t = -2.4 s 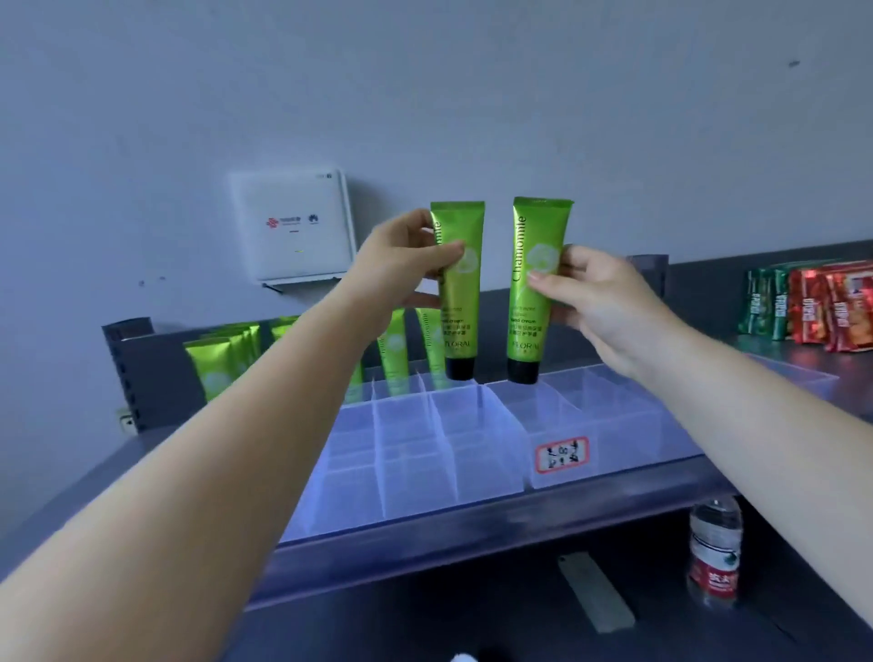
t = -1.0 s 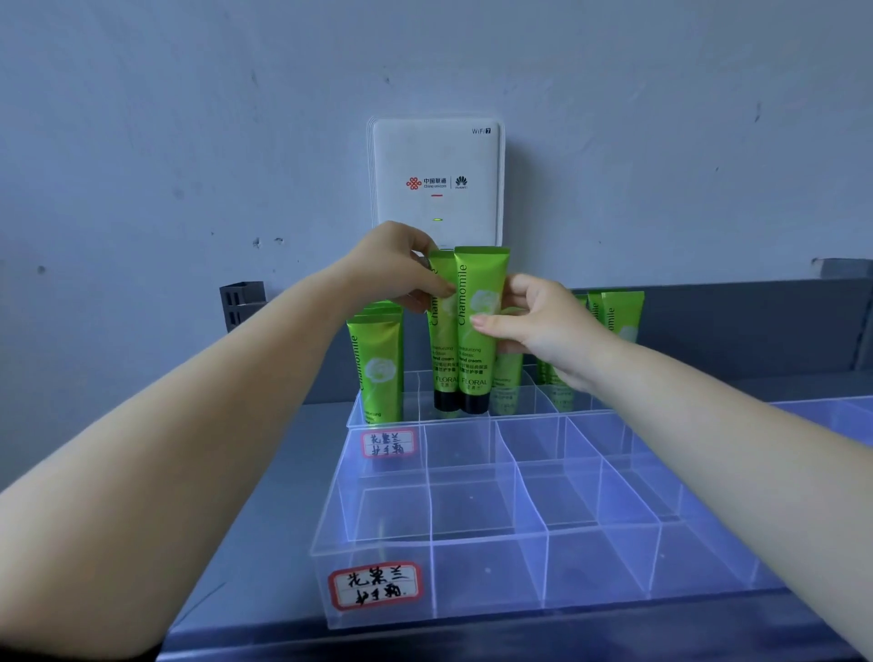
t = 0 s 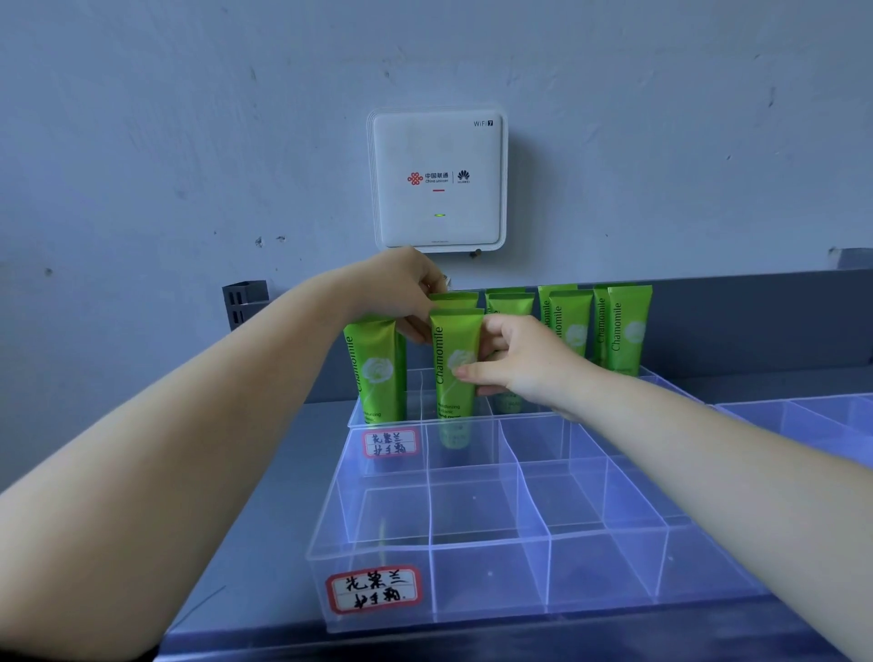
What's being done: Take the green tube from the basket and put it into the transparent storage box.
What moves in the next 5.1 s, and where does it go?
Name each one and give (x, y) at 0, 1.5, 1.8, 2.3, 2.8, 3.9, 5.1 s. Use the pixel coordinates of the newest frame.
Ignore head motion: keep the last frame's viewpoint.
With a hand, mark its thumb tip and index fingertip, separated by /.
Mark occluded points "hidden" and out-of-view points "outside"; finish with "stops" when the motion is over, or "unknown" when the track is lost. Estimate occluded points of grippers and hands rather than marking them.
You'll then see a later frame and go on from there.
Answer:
left hand: (438, 327)/(441, 317) (441, 307)/(446, 315) (446, 293)/(450, 299) (466, 199)/(482, 205) (869, 237)/(861, 223) unknown
right hand: (451, 374)/(452, 350) (441, 376)/(451, 354) (441, 377)/(451, 359) (542, 244)/(549, 244) outside unknown

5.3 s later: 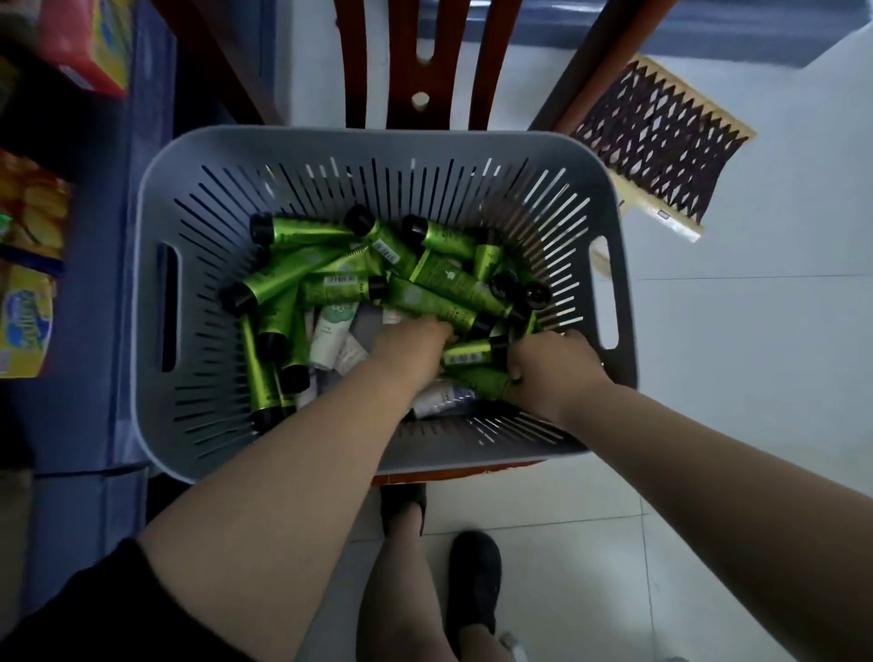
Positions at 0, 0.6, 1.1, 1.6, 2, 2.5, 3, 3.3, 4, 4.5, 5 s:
green tube with black cap: (471, 354) (391, 383) (373, 353) outside hidden hidden hidden hidden hidden hidden hidden
green tube with black cap: (487, 384) (465, 373) (471, 327) hidden hidden hidden hidden hidden hidden hidden hidden
left hand: (440, 366)/(448, 336) (368, 367)/(393, 359) (387, 370)/(363, 352) unknown
right hand: (503, 372)/(510, 365) (479, 388)/(492, 364) (465, 340)/(479, 342) unknown

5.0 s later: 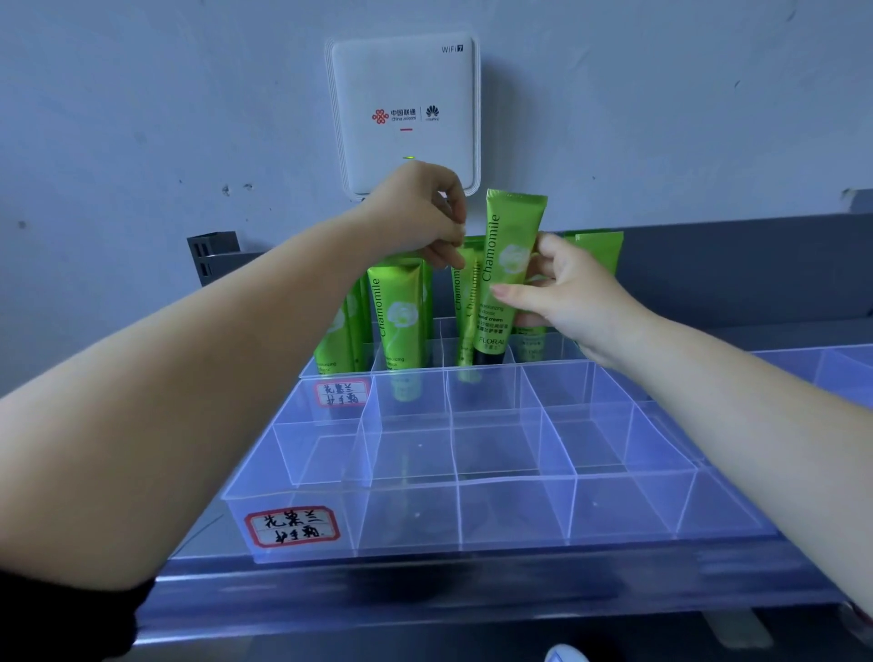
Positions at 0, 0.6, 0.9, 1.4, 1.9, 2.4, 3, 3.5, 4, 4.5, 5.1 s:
green tube with black cap: (471, 307) (495, 312) (495, 315) (495, 316) (490, 299) (467, 304) (465, 307) (465, 304) (460, 304) (460, 304) hidden
green tube with black cap: (505, 277) (557, 255) (566, 260) (563, 263) (542, 256) (498, 295) (484, 322) stops
left hand: (456, 236)/(457, 225) (496, 270)/(504, 255) (521, 269)/(524, 247) (527, 265)/(515, 248) (500, 233)/(486, 235) (465, 243)/(462, 249) (461, 251)/(463, 251) (459, 258)/(462, 251) (454, 236)/(448, 242) (506, 157)/(519, 166) outside
right hand: (484, 285)/(494, 253) (539, 252)/(550, 233) (546, 254)/(562, 235) (541, 257)/(554, 238) (521, 257)/(530, 235) (479, 311)/(490, 278) (469, 340)/(476, 313) (473, 334)/(482, 315) (496, 275)/(505, 268) (629, 164)/(610, 159) outside

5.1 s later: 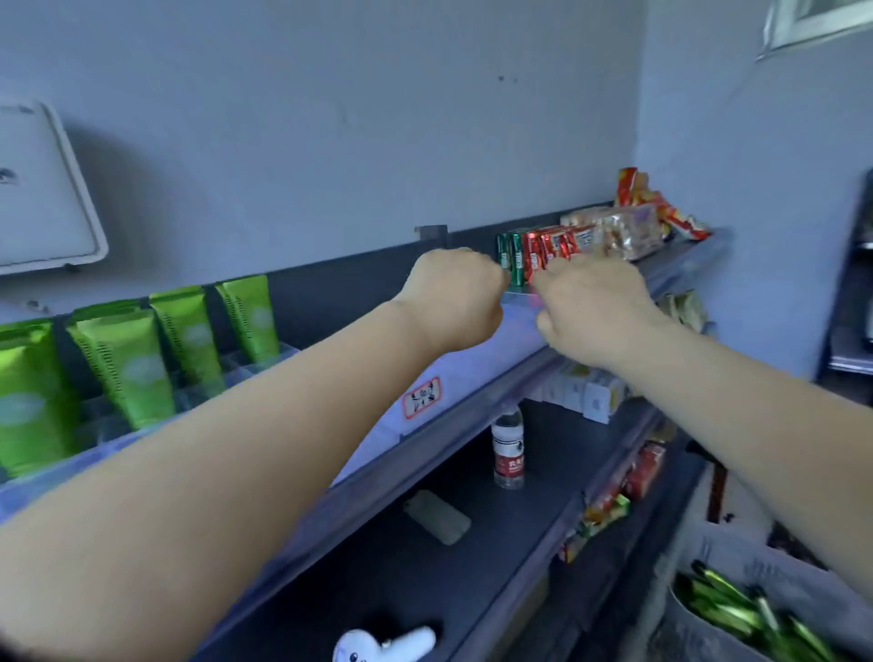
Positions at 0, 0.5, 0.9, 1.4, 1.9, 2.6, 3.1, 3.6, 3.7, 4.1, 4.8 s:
green tube with black cap: hidden hidden hidden (810, 648) (810, 648) outside (833, 524) (813, 391) (793, 368) (647, 292) (202, 230)
green tube with black cap: hidden hidden hidden (836, 639) (836, 639) (869, 655) outside outside (854, 372) (695, 293) (305, 247)
left hand: (481, 283)/(481, 291) (751, 415)/(740, 411) (812, 498)/(801, 496) (784, 546)/(782, 546) (835, 627)/(830, 630) outside (832, 536)/(839, 536) (817, 416)/(819, 406) (796, 390)/(798, 382) (660, 318)/(655, 305) (241, 249)/(201, 247)
right hand: (539, 298)/(545, 282) (817, 451)/(814, 427) outside outside outside outside outside outside/(868, 414) (855, 381)/(843, 384) (707, 301)/(698, 297) (302, 264)/(286, 249)

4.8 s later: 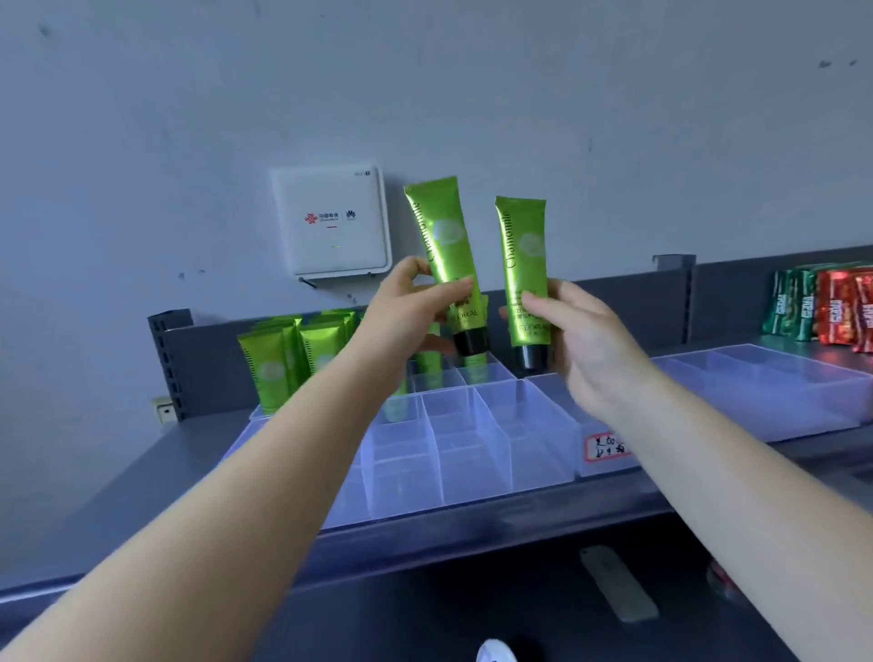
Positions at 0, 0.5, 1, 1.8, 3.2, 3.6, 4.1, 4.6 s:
green tube with black cap: (450, 265) (404, 255) (419, 273) (426, 321) (426, 351) stops
green tube with black cap: (525, 281) (461, 268) (464, 291) (453, 322) (445, 344) (440, 357) stops
left hand: (472, 283)/(447, 279) (420, 275)/(407, 251) (427, 268)/(419, 253) (433, 311)/(434, 295) (425, 329)/(431, 329) (433, 325)/(437, 329) (428, 312)/(432, 310) (425, 311)/(433, 310)
right hand: (517, 298)/(507, 285) (447, 282)/(448, 263) (451, 294)/(449, 281) (443, 319)/(442, 302) (440, 348)/(438, 327) (437, 364)/(434, 344) stops

